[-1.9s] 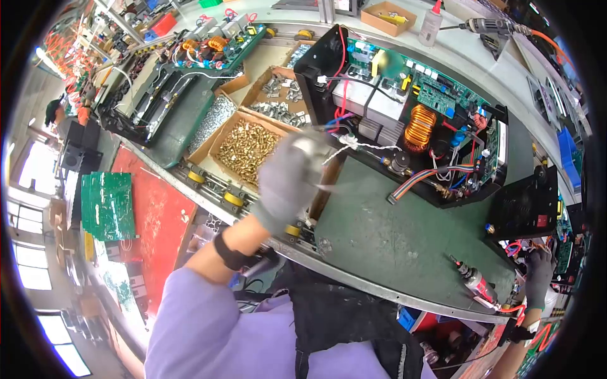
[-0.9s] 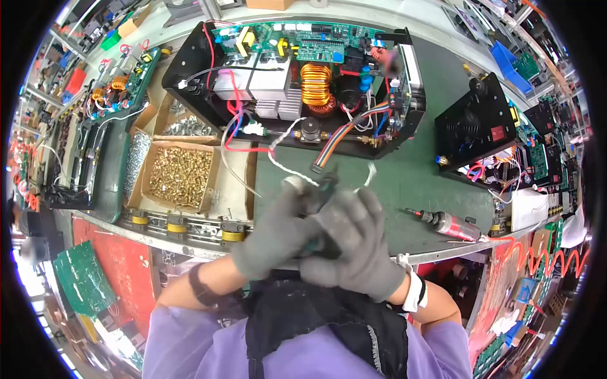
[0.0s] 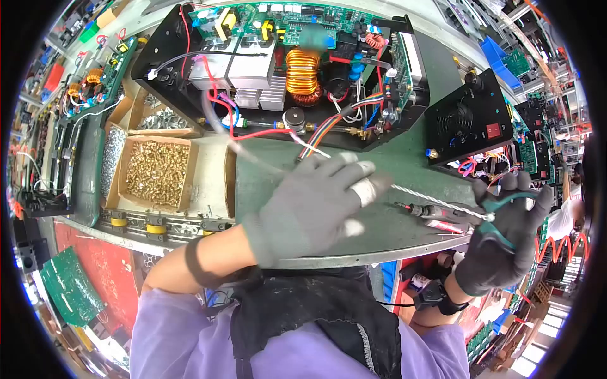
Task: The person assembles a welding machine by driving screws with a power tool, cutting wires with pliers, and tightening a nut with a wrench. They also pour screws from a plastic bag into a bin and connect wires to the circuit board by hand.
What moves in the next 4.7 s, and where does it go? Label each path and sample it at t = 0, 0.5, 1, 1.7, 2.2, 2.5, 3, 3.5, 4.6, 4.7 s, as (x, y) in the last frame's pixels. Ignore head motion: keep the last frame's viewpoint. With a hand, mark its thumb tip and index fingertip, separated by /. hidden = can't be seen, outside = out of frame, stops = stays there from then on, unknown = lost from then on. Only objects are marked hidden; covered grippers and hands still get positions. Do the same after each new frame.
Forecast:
green-handled pliers: (479, 216) (448, 198) (391, 198) (362, 161) (356, 161) (352, 160) (343, 143) (342, 150) (352, 155) (356, 155)
twisted white wire: (403, 189) (312, 177) (244, 160) stops
left hand: (360, 211)/(374, 183) (277, 165)/(286, 152) (327, 156)/(334, 140) (328, 140)/(329, 125) (327, 139)/(326, 128) (327, 139)/(324, 132) (328, 140)/(326, 131) (327, 136)/(326, 130) (328, 136)/(324, 134) (329, 138)/(324, 134)
right hand: (535, 246)/(545, 180) (509, 208)/(493, 147) (411, 219)/(413, 181) (365, 205)/(348, 185) (355, 202)/(334, 192) (349, 201)/(332, 191) (356, 153)/(336, 121) (351, 194)/(336, 190) (348, 195)/(350, 158) (354, 197)/(351, 162)

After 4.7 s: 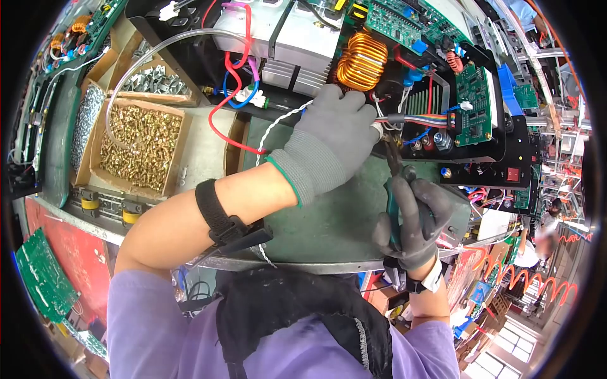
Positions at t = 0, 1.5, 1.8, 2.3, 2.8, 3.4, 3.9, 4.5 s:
green-handled pliers: (396, 172) (397, 173) (413, 147) (414, 149) (414, 151) (412, 157) (413, 160) (419, 151)
right hand: (382, 213)/(395, 182) (393, 200)/(398, 175) (407, 166)/(412, 125) (412, 167)/(412, 130) (409, 168)/(412, 132) (406, 174)/(413, 136) (408, 174)/(413, 137) (412, 168)/(418, 133)

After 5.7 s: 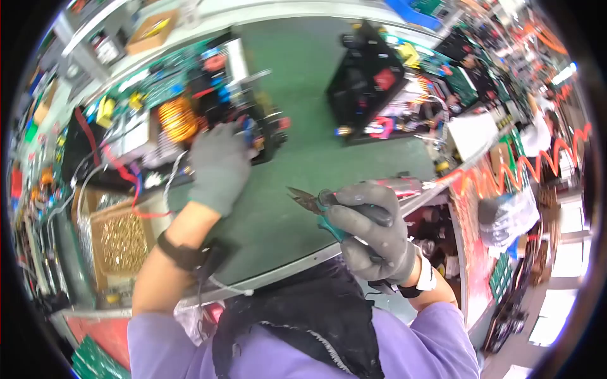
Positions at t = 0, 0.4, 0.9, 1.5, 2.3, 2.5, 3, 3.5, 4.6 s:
green-handled pliers: (324, 207) (442, 152) (430, 142) (425, 138) (423, 108) (427, 133) (419, 120) (424, 138) (420, 137)
left hand: (254, 152)/(237, 141) (199, 196)/(183, 192) (392, 144)/(393, 132) (385, 144)/(386, 134) stops
right hand: (356, 233)/(335, 211) (453, 168)/(453, 144) (439, 154)/(435, 131) (437, 157)/(431, 137) (432, 111)/(420, 98) (440, 143)/(434, 123) (427, 119)/(417, 104) (441, 147)/(429, 126) (436, 154)/(426, 134)

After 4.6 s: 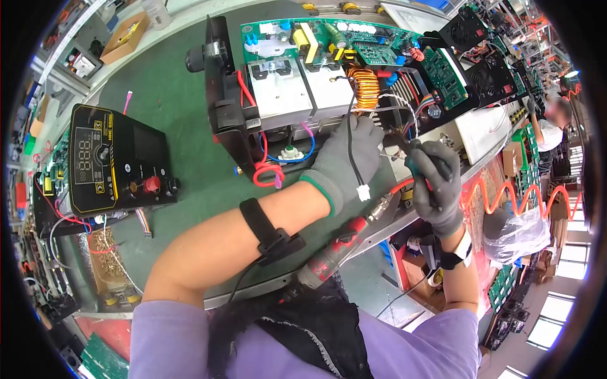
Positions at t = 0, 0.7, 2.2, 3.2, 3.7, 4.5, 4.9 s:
green-handled pliers: (410, 150) (412, 143) (412, 135) (452, 163) (427, 145) (411, 145) (401, 104)
left hand: (367, 151)/(372, 138) (364, 153)/(371, 139) (369, 147)/(368, 136) (389, 132)/(386, 129) (383, 135)/(381, 131) (374, 141)/(368, 135) (369, 145)/(367, 136)
right hand: (429, 171)/(416, 147) (435, 148)/(422, 124) (430, 150)/(414, 130) (472, 182)/(470, 157) (460, 160)/(453, 135) (430, 162)/(419, 141) (410, 84)/(398, 83)

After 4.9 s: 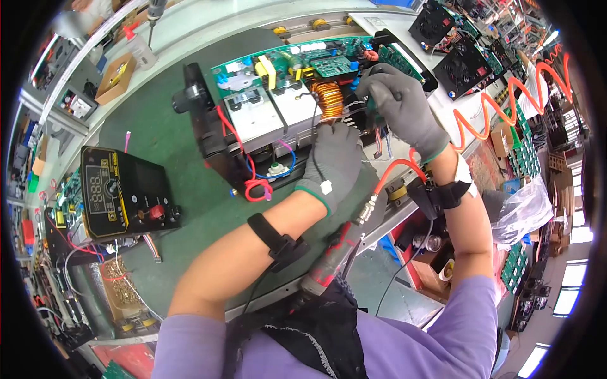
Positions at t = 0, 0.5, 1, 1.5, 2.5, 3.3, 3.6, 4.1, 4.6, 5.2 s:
green-handled pliers: (372, 110) (402, 161) (339, 238) (163, 243) (168, 246) (177, 287) (192, 254) stops
red pneumatic screwdriver: (331, 258) (349, 232) (262, 231) (289, 222) stops
clear plastic bag of black screws: (520, 210) (520, 210) (520, 210) (520, 210) (520, 210) (520, 210) (520, 210) (520, 210) (520, 210) (493, 230)
open welding machine with rear fan: (303, 106) (303, 106) (303, 106) (303, 106) (303, 106) (303, 106) (303, 106) (305, 110) (301, 99) (322, 118)
left hand: (349, 153)/(346, 145) (340, 272)/(341, 241) (206, 264)/(202, 252) (146, 236)/(141, 219) (142, 236)/(141, 221) (157, 236)/(148, 228) (165, 225)/(151, 226) (164, 223)/(156, 214) (163, 223)/(156, 218) (168, 220)/(158, 210)
right hand: (371, 90)/(361, 91) (458, 208)/(434, 154) (380, 330)/(345, 293) (164, 280)/(141, 263) (172, 276)/(142, 271) (181, 319)/(170, 310) (193, 303)/(175, 286) (365, 149)/(357, 134) (349, 132)/(347, 127) (528, 217)/(542, 214)

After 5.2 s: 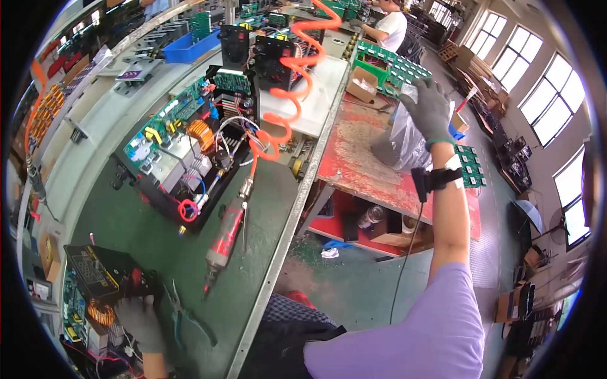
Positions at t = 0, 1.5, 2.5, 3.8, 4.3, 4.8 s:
clear plastic bag of black screws: (406, 137) (376, 182) (375, 180) (393, 179) (267, 238) (176, 287)
left hand: (148, 295)/(137, 293) (211, 338)/(203, 321) (364, 229)/(343, 176) (358, 206)/(358, 214) outside/(176, 374) (177, 378)/(152, 367)
right hand: (404, 96)/(413, 84) (415, 130)/(410, 129) (420, 127)/(413, 133) (438, 193)/(442, 180) (381, 251)/(338, 200) (103, 339)/(98, 309)

